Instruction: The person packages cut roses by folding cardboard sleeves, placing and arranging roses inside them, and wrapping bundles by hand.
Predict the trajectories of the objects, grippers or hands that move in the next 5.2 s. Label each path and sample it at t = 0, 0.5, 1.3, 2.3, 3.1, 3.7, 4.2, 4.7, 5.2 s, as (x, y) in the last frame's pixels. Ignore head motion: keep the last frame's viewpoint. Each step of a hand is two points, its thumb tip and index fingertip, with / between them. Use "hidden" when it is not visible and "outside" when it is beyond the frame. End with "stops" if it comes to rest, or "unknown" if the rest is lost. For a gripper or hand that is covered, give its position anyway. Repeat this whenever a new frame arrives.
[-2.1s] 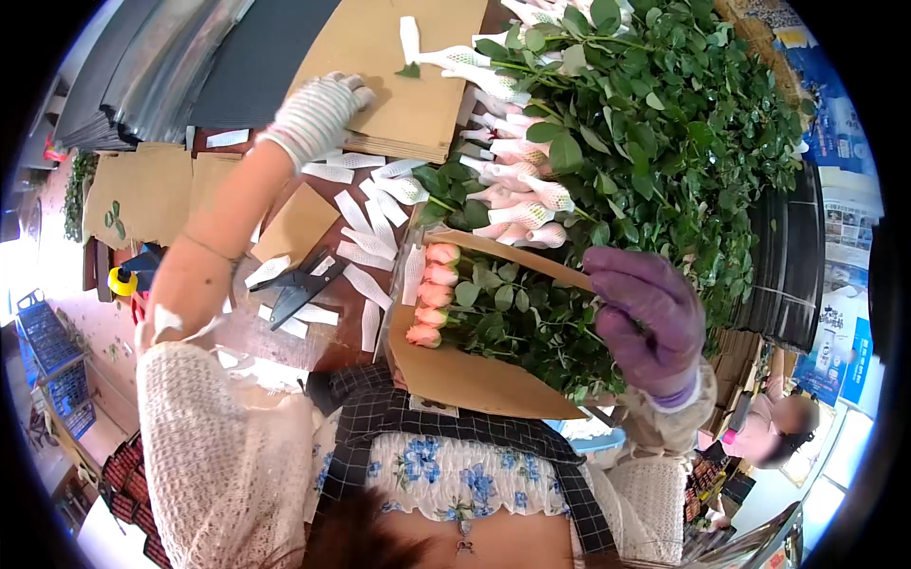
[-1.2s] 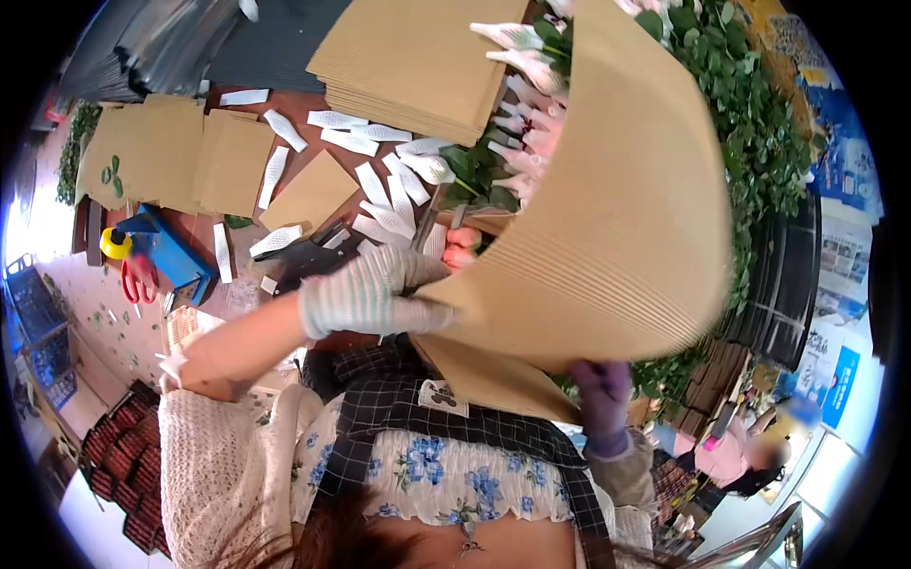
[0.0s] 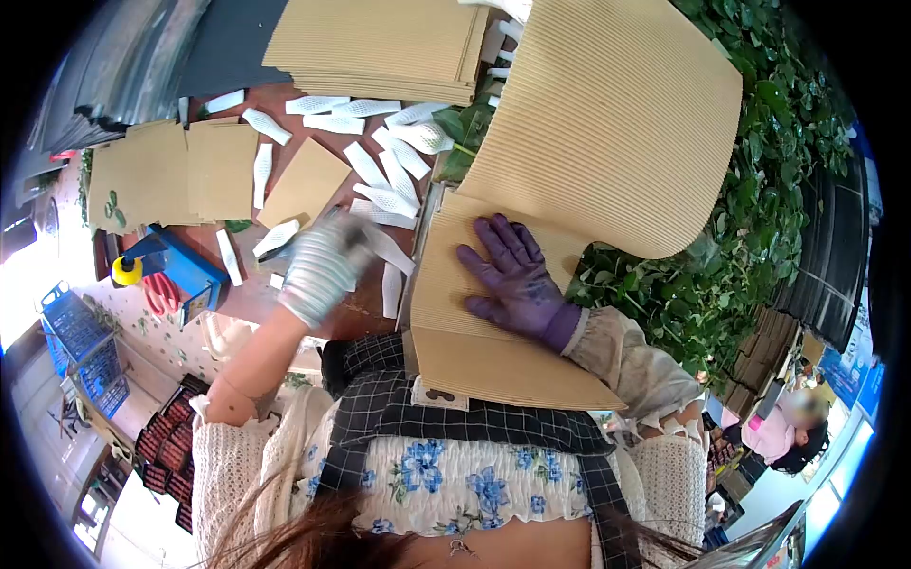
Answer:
large corrugated cardboard sheet: (576, 178) (587, 158) (607, 156) stops
small cardboard piece: (303, 182) (289, 179) (470, 272) (485, 259) stops
pink rose: hidden hidden hidden hidden hidden (798, 94) (721, 95) hidden hidden
pink rose: hidden hidden hidden hidden hidden (792, 66) (679, 56) (762, 34) (741, 148)
white mesh bud sleeve: hidden hidden hidden hidden hidden (764, 54) (651, 33) hidden hidden
white mesh bud sleeve: hidden hidden hidden hidden hidden (764, 30) (621, 12) outside outside
left hand: (369, 249)/(358, 226) (277, 182)/(265, 162) (461, 265)/(452, 233) (473, 319)/(500, 257) (470, 321)/(498, 258) (561, 320)/(598, 262) (762, 198)/(727, 87) unknown
right hand: (467, 300)/(464, 248) (472, 301)/(482, 238) (474, 310)/(485, 242) outside unknown

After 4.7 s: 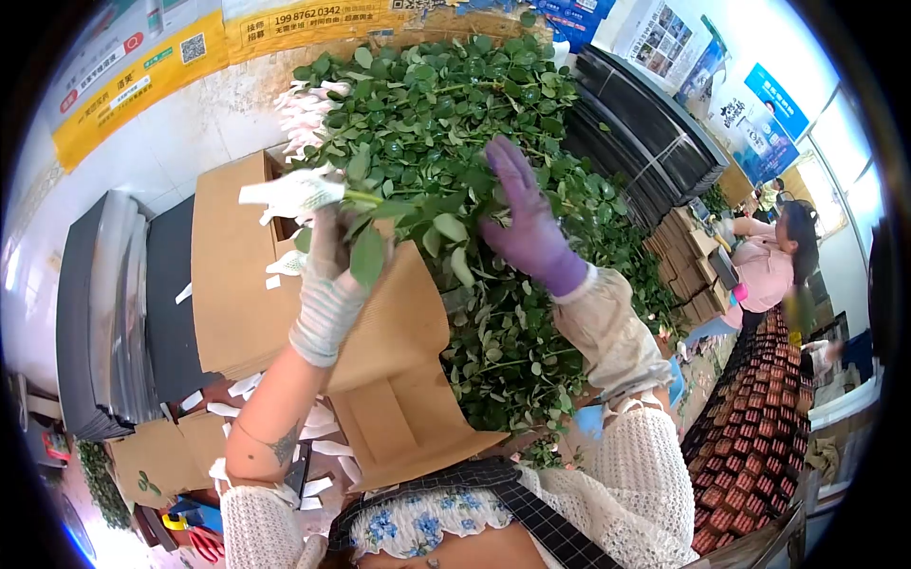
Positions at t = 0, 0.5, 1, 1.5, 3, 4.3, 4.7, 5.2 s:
pink rose: (349, 196) (734, 65) (800, 216) (446, 356) (407, 451) stops
pink rose: (349, 185) (443, 221) (373, 171) (308, 257) (308, 257) (308, 257) (313, 260) (420, 390)
white mesh bud sleeve: (296, 202) (765, 39) (625, 169) (389, 363) (344, 428) hidden hidden hidden
white mesh bud sleeve: (292, 188) (286, 218) (283, 245) (280, 269) (280, 269) (280, 269) (288, 270) (382, 408)
left hand: (380, 239)/(350, 186) (449, 241)/(443, 216) (374, 173)/(371, 189) (375, 388)/(404, 297) (334, 432)/(334, 420) (393, 457)/(395, 444) stops
right hand: (482, 223)/(487, 146) (698, 76)/(691, 63) (798, 198)/(794, 191) (507, 348)/(483, 332) (421, 450)/(417, 446) (519, 402)/(507, 397) (317, 261)/(311, 241) (423, 397)/(401, 381)

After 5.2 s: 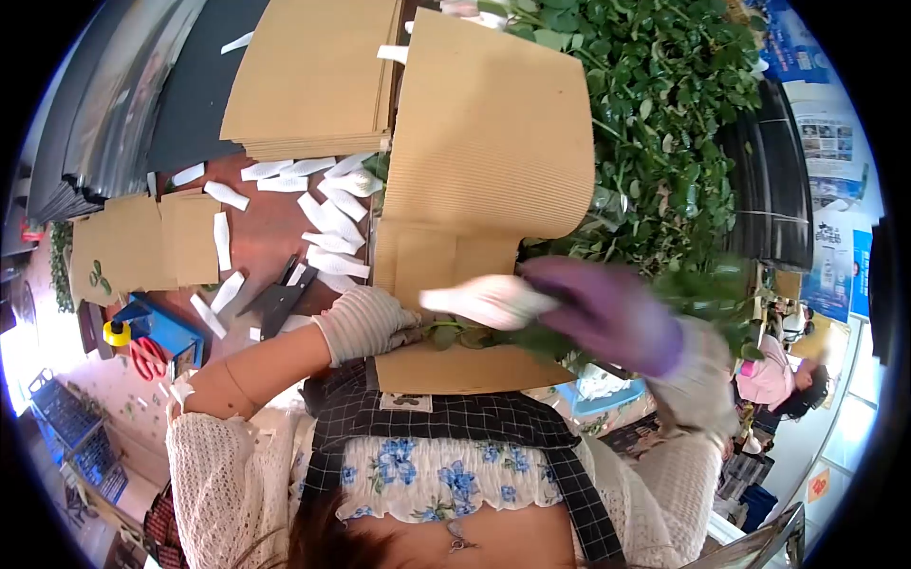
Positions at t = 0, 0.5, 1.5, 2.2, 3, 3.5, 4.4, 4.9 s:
pink rose: (548, 303) (434, 301) (450, 311) (442, 303) stops
pink rose: hidden hidden hidden hidden hidden (707, 231) (592, 58) (630, 242)
pink rose: hidden hidden hidden hidden hidden hidden (581, 61) (636, 217)
white mesh bud sleeve: (487, 302) (408, 302) hidden hidden hidden hidden hidden hidden
white mesh bud sleeve: hidden hidden hidden hidden hidden (675, 224) (551, 37) (571, 253)
left hand: (413, 336)/(419, 319) (409, 326)/(413, 303) (423, 332)/(442, 295) (421, 327)/(443, 297) (423, 331)/(437, 298) (423, 333)/(436, 299) (475, 310)/(500, 277) (604, 262)/(625, 184)
right hand: (545, 312)/(531, 279) (453, 309)/(443, 298) (515, 299)/(513, 288) (597, 246)/(602, 240) (605, 241)/(606, 228) (788, 280)/(795, 262) (611, 74)/(614, 61) (640, 246)/(661, 186)

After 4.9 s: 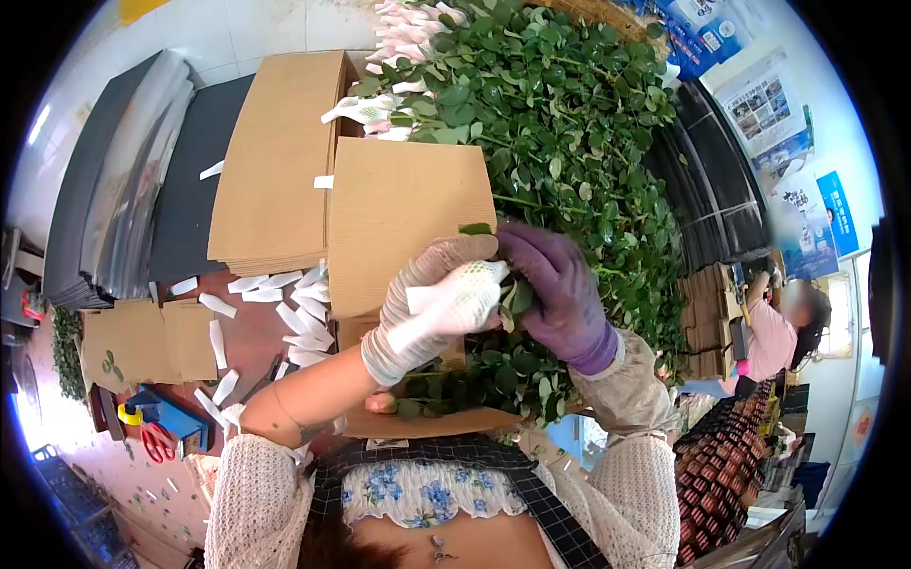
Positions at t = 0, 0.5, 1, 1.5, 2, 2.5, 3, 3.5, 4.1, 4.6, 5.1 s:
pink rose: (501, 292) (489, 308) (445, 296) (486, 367) (457, 399) (428, 340) (399, 353) (394, 357) (405, 361) stops
pink rose: (508, 270) (512, 281) (741, 281) (462, 331) (439, 367) (403, 348) (396, 334) (398, 335) (404, 336) (820, 424) (738, 520)
white mesh bud sleeve: (453, 313) (433, 310) (405, 292) (452, 354) (420, 405) hidden hidden hidden hidden hidden hidden
white mesh bud sleeve: (463, 284) (464, 275) (442, 298) (419, 324) (352, 402) hidden hidden hidden hidden hidden hidden
left hand: (482, 313)/(485, 248) (472, 341)/(481, 281) (417, 279)/(428, 275) (347, 280)/(419, 291) (379, 406)/(386, 414) (333, 408)/(328, 392) (383, 397)/(376, 382) (380, 398)/(381, 381) (400, 387)/(390, 359) (403, 387)/(401, 354) (395, 386)/(397, 352)
right hand: (523, 292)/(508, 240) (530, 304)/(520, 281) (695, 270)/(681, 243) (487, 359)/(467, 326) (474, 388)/(449, 368) (454, 346)/(443, 332) (431, 362)/(419, 348) (421, 367)/(396, 353) (425, 342)/(419, 334) (798, 393)/(810, 379) (735, 514)/(749, 512)

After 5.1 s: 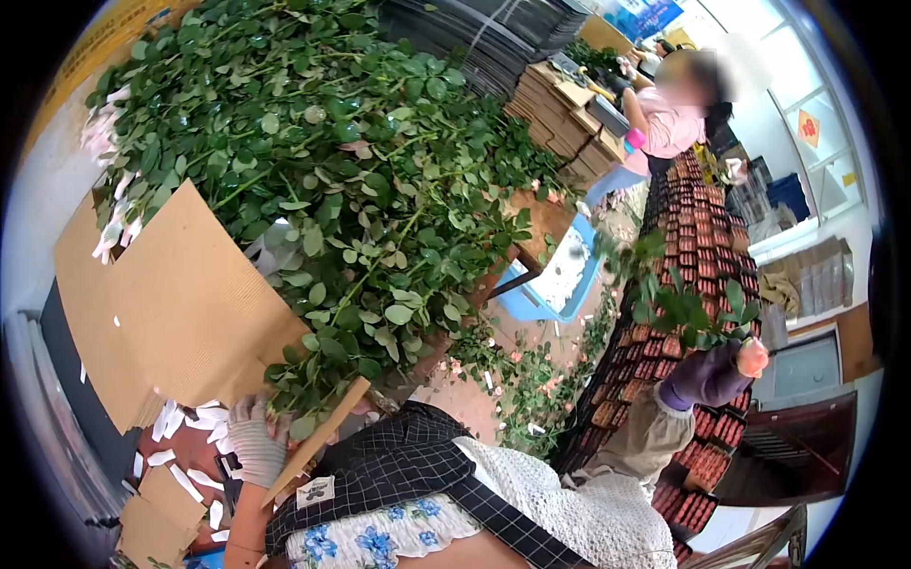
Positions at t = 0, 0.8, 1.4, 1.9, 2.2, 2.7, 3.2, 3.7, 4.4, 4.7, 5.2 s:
pink rose: hidden hidden (558, 159) (594, 100) (208, 112) (193, 133) (245, 24) (232, 118) outside (239, 388) (253, 383)
pink rose: hidden hidden (555, 162) (543, 178) (169, 155) (157, 178) (172, 143) (201, 144) stops
pink rose: hidden hidden (551, 174) (568, 161) (219, 118) (202, 169) stops
left hand: (284, 421)/(261, 395) (229, 447)/(212, 438) (227, 479)/(217, 474) (231, 458)/(233, 445) (303, 491)/(288, 458) (298, 473)/(298, 455) (230, 442)/(233, 431) (240, 439)/(241, 429) (276, 415)/(257, 397) (279, 417)/(260, 403) (251, 435)/(233, 423)
right hand: (728, 336)/(746, 329) (517, 165)/(540, 148) (551, 157)/(557, 151) (617, 71)/(573, 63) (274, 106)/(281, 124) (252, 155)/(235, 156) (269, 29)/(267, 20) (249, 96)/(239, 93) (306, 101)/(299, 81) (284, 369)/(246, 373) (287, 365)/(254, 374)

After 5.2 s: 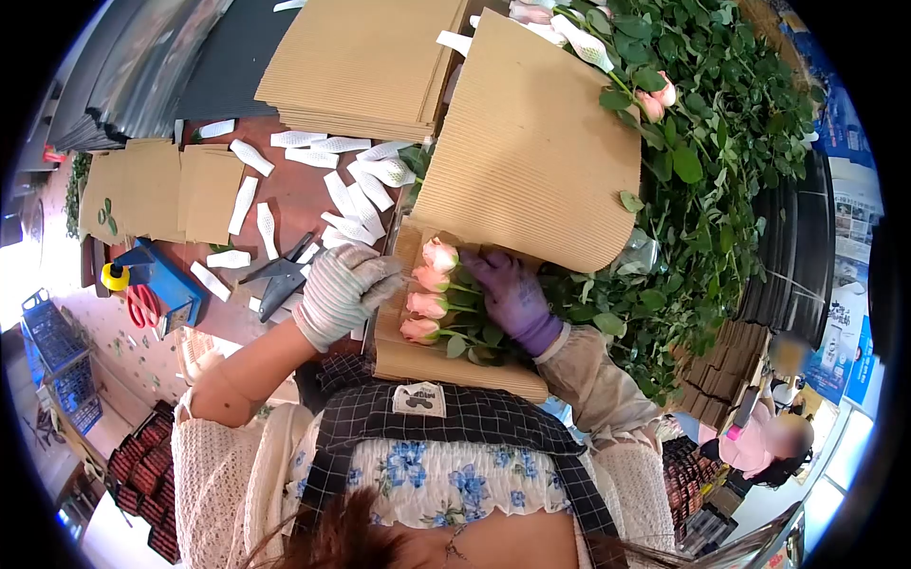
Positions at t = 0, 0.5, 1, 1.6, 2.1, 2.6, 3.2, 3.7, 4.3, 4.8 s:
large corrugated cardboard sheet: (527, 164) (527, 164) (527, 164) (527, 164) (527, 164) (527, 164) (567, 299) (460, 325) (453, 324) (454, 335)
small cardboard piece: (209, 195) (209, 195) (209, 195) (209, 195) (209, 195) (209, 195) (209, 195) (209, 195) (219, 177) (210, 181)
pink rose: (675, 102) (675, 102) (855, 208) (686, 427) (460, 245) (446, 244) hidden hidden hidden hidden
pink rose: (659, 117) (659, 117) (791, 129) (708, 151) stops
left hand: (399, 292)/(400, 262) (444, 328)/(451, 284) (444, 325)/(449, 281) (446, 324)/(451, 285) (439, 321)/(449, 283) (431, 318)/(438, 285) (414, 352)/(429, 309) (345, 292)/(364, 268) (228, 211)/(201, 177) (203, 204)/(193, 182)
right hand: (492, 287)/(462, 254) (713, 148)/(708, 129) (841, 209)/(847, 205) (723, 376)/(717, 336) (484, 272)/(467, 240) (473, 281)/(453, 253) (723, 425)/(738, 378) (421, 339)/(417, 288) (428, 332)/(429, 277) (434, 340)/(440, 286)

